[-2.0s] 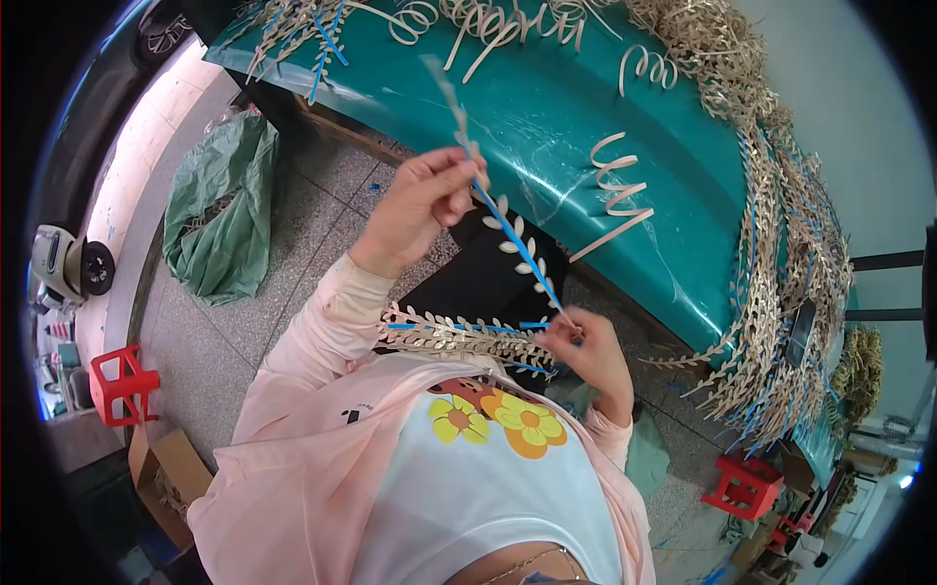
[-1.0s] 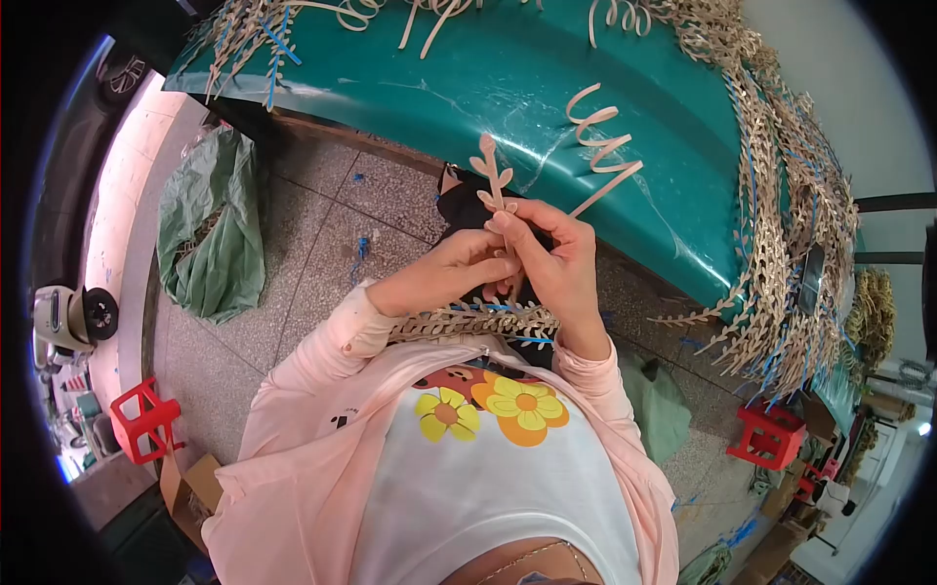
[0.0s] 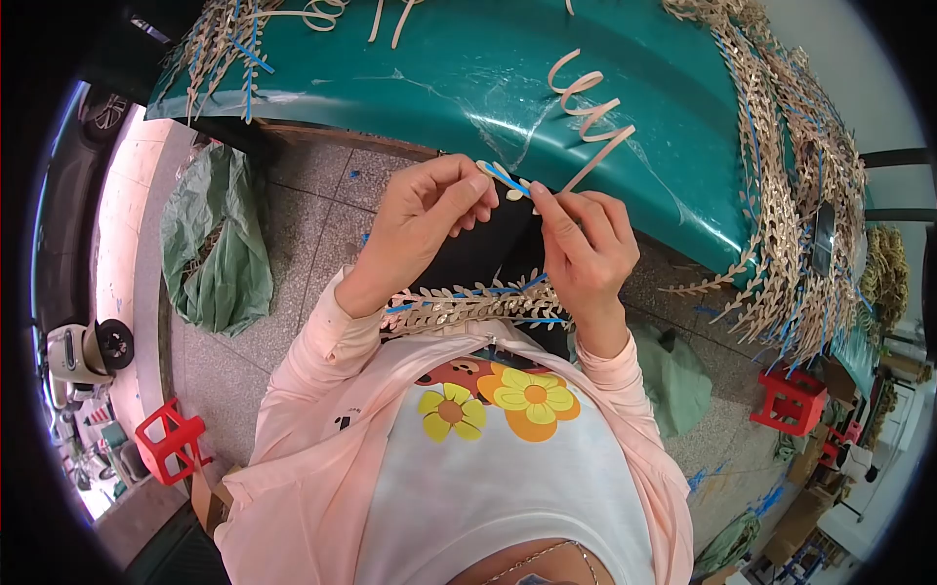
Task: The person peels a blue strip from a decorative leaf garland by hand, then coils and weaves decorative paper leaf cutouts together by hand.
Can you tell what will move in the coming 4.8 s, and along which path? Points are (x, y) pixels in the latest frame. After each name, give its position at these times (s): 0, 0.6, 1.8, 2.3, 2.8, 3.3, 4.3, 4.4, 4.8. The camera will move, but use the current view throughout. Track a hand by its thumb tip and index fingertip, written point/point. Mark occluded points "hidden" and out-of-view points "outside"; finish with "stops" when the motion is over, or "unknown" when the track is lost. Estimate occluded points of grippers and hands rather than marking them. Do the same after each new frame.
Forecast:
gold leaf garland: (515, 190) (535, 199) (565, 210) (573, 218) (553, 206) (529, 252) (628, 233) (621, 238) (625, 248)
blue backing strip: (508, 180) (526, 191) (555, 242) (571, 234) (648, 249) (570, 281) (649, 269) (643, 275) (697, 282)
left hand: (478, 172)/(485, 206) (496, 185)/(504, 208) (544, 228)/(544, 226) (554, 240)/(554, 234) (403, 157)/(427, 178) (462, 206)/(469, 225) (640, 252)/(641, 258) (630, 251)/(629, 262) (615, 237)/(619, 245)
right hand: (555, 214)/(541, 188) (564, 231)/(561, 200) (572, 232)/(573, 225) (575, 244)/(582, 234) (729, 272)/(724, 261) (583, 297)/(586, 275) (643, 289)/(649, 284) (634, 291)/(640, 284) (740, 300)/(734, 285)

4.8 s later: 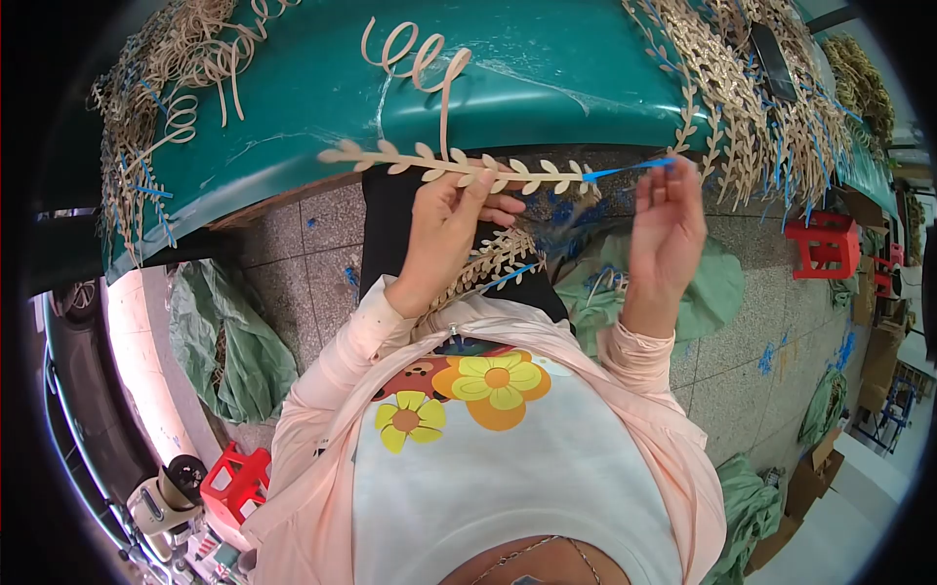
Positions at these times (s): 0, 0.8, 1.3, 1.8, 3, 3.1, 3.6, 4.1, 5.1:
gold leaf garland: (512, 174) (416, 195) (352, 243) (320, 233) (547, 113) (489, 116) (436, 186) (421, 127) (397, 125)
blue backing strip: (627, 168) (613, 208) (644, 258) hidden hidden hidden hidden hidden hidden
beige spiral strip: (417, 64) (417, 64) (417, 64) (417, 64) (417, 64) (417, 64) (472, 85) (485, 93) (460, 69)
left hand: (489, 171)/(509, 174) (225, 230)/(234, 210) (154, 282)/(154, 266) (202, 181)/(226, 149) (334, 38)/(320, 22) (356, 30)/(369, 19) (384, 81)/(399, 78) (390, 105)/(412, 100) (346, 93)/(370, 85)
right hand: (688, 165)/(673, 151) (696, 209)/(686, 225) (687, 248)/(692, 253) (672, 228)/(676, 216) (543, 105)/(499, 69) (465, 110)/(429, 94) (405, 114)/(377, 147) (420, 114)/(400, 147) (426, 141)/(427, 137)

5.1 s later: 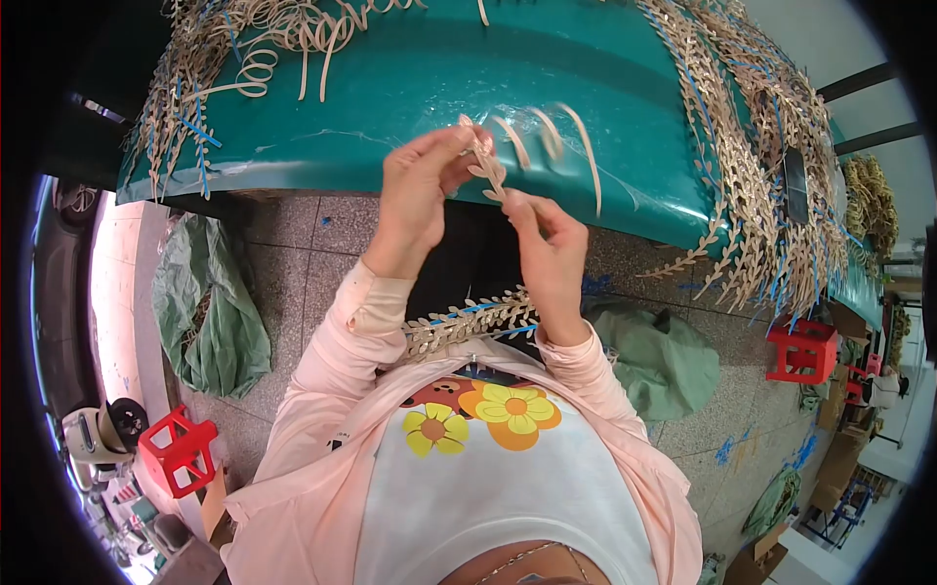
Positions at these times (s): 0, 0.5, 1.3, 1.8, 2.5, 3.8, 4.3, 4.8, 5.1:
gold leaf garland: (492, 175) (506, 187) (509, 185) (502, 181) (528, 182) (513, 173) (501, 175) (513, 176) (516, 180)
beige spiral strip: (548, 139) (559, 165) (557, 166) (551, 154) (579, 170) (582, 178) (570, 176) (573, 188) (569, 182)
left hand: (463, 129)/(479, 129) (488, 154)/(498, 158) (494, 158)/(494, 153) (481, 138)/(480, 137) (476, 154)/(499, 167) (478, 140)/(510, 174) (492, 159)/(504, 166) (507, 171)/(509, 152) (504, 170)/(512, 156)
right hand: (514, 199)/(509, 193) (516, 207)/(512, 206) (516, 209)/(512, 207) (515, 210)/(517, 196) (537, 204)/(536, 194) (524, 216)/(526, 202) (516, 216)/(515, 209) (517, 225)/(520, 208) (517, 225)/(517, 210)

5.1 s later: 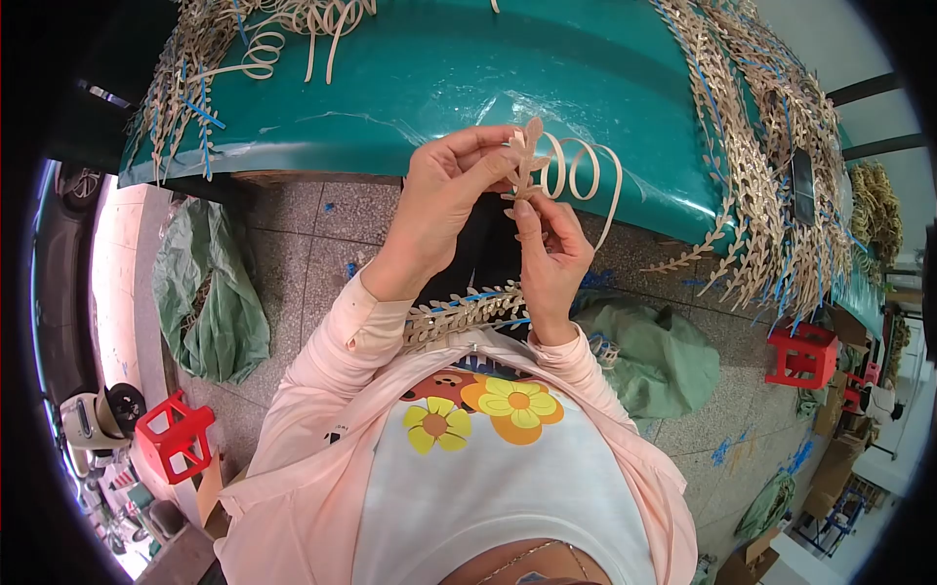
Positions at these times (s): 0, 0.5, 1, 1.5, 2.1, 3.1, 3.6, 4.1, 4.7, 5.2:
gold leaf garland: (524, 164) (538, 169) (508, 186) (491, 196) (494, 197) (497, 177) (497, 176) (500, 173) (516, 165) (509, 172)
beige spiral strip: (577, 170) (560, 164) (570, 176) (556, 188) (567, 183) (575, 172) (578, 164) (564, 159) (581, 159) (572, 168)
left hand: (512, 152)/(521, 139) (538, 183)/(538, 151) (510, 163)/(522, 163) (487, 145)/(502, 151) (486, 143)/(492, 151) (484, 150)/(505, 160) (479, 144)/(505, 150) (481, 149)/(494, 147) (511, 173)/(521, 173) (491, 155)/(504, 152)
right hand: (523, 210)/(524, 195) (525, 211)/(529, 199) (522, 217)/(521, 210) (511, 223)/(513, 213) (512, 227)/(516, 211) (505, 209)/(516, 203) (507, 205)/(513, 194) (514, 210)/(519, 191) (526, 200)/(528, 188) (514, 204)/(519, 191)

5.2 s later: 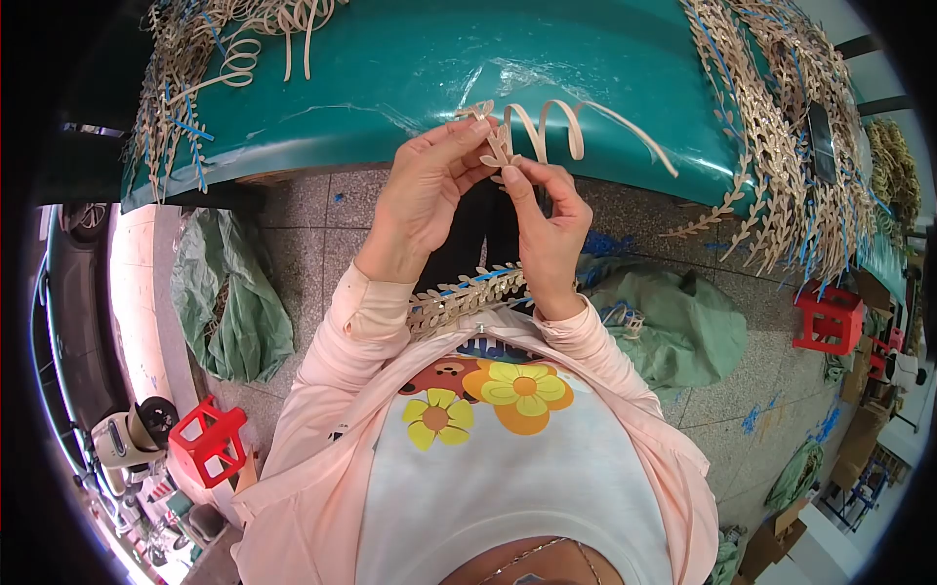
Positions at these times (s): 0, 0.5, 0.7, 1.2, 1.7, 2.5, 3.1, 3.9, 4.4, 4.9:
gold leaf garland: (499, 143) (493, 132) (490, 139) (491, 137) (488, 122) (488, 135) (496, 130) (506, 124) (494, 129) (489, 123)
beige spiral strip: (568, 132) (555, 113) (548, 114) (548, 122) (555, 118) (545, 114) (547, 90) (567, 117) (558, 115) (556, 118)
left hand: (475, 127)/(491, 122) (489, 125)/(500, 124) (472, 107)/(491, 109) (457, 107)/(477, 103) (494, 133)/(504, 129) (465, 105)/(484, 107) (479, 100)/(494, 109) (507, 126)/(518, 136) (489, 118)/(499, 117) (499, 126)/(507, 130)
right hand: (509, 177)/(513, 162) (511, 168)/(513, 153) (505, 173)/(507, 154) (512, 175)/(509, 156) (509, 167)/(512, 153) (507, 172)/(512, 156) (517, 158)/(520, 142) (529, 161)/(525, 153) (516, 164)/(522, 150) (525, 161)/(528, 145)

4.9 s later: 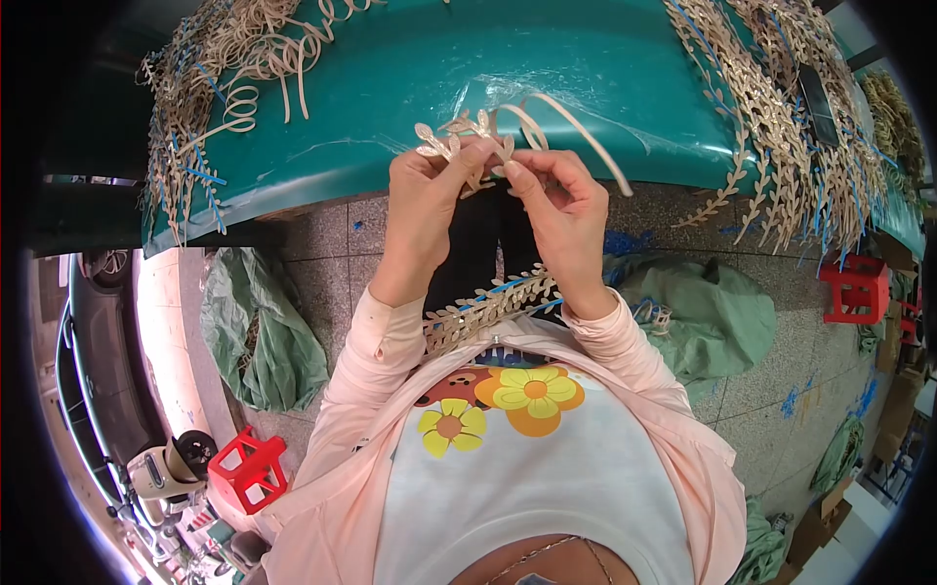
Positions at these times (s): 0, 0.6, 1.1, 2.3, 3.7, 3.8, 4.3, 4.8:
beige spiral strip: (537, 126) (541, 123) (531, 122) (529, 125) (515, 110) (514, 112) (526, 123) (513, 119)
left hand: (482, 143)/(493, 145) (469, 133)/(483, 135) (447, 130)/(465, 126) (476, 143)/(480, 125) (465, 132)/(479, 134) (464, 128)/(478, 132) (482, 141)/(494, 150) (461, 127)/(476, 132)
right hand: (513, 172)/(516, 156) (518, 183)/(521, 165) (519, 186)/(521, 176) (508, 183)/(510, 186) (515, 179)/(520, 157) (510, 181)/(511, 160) stops

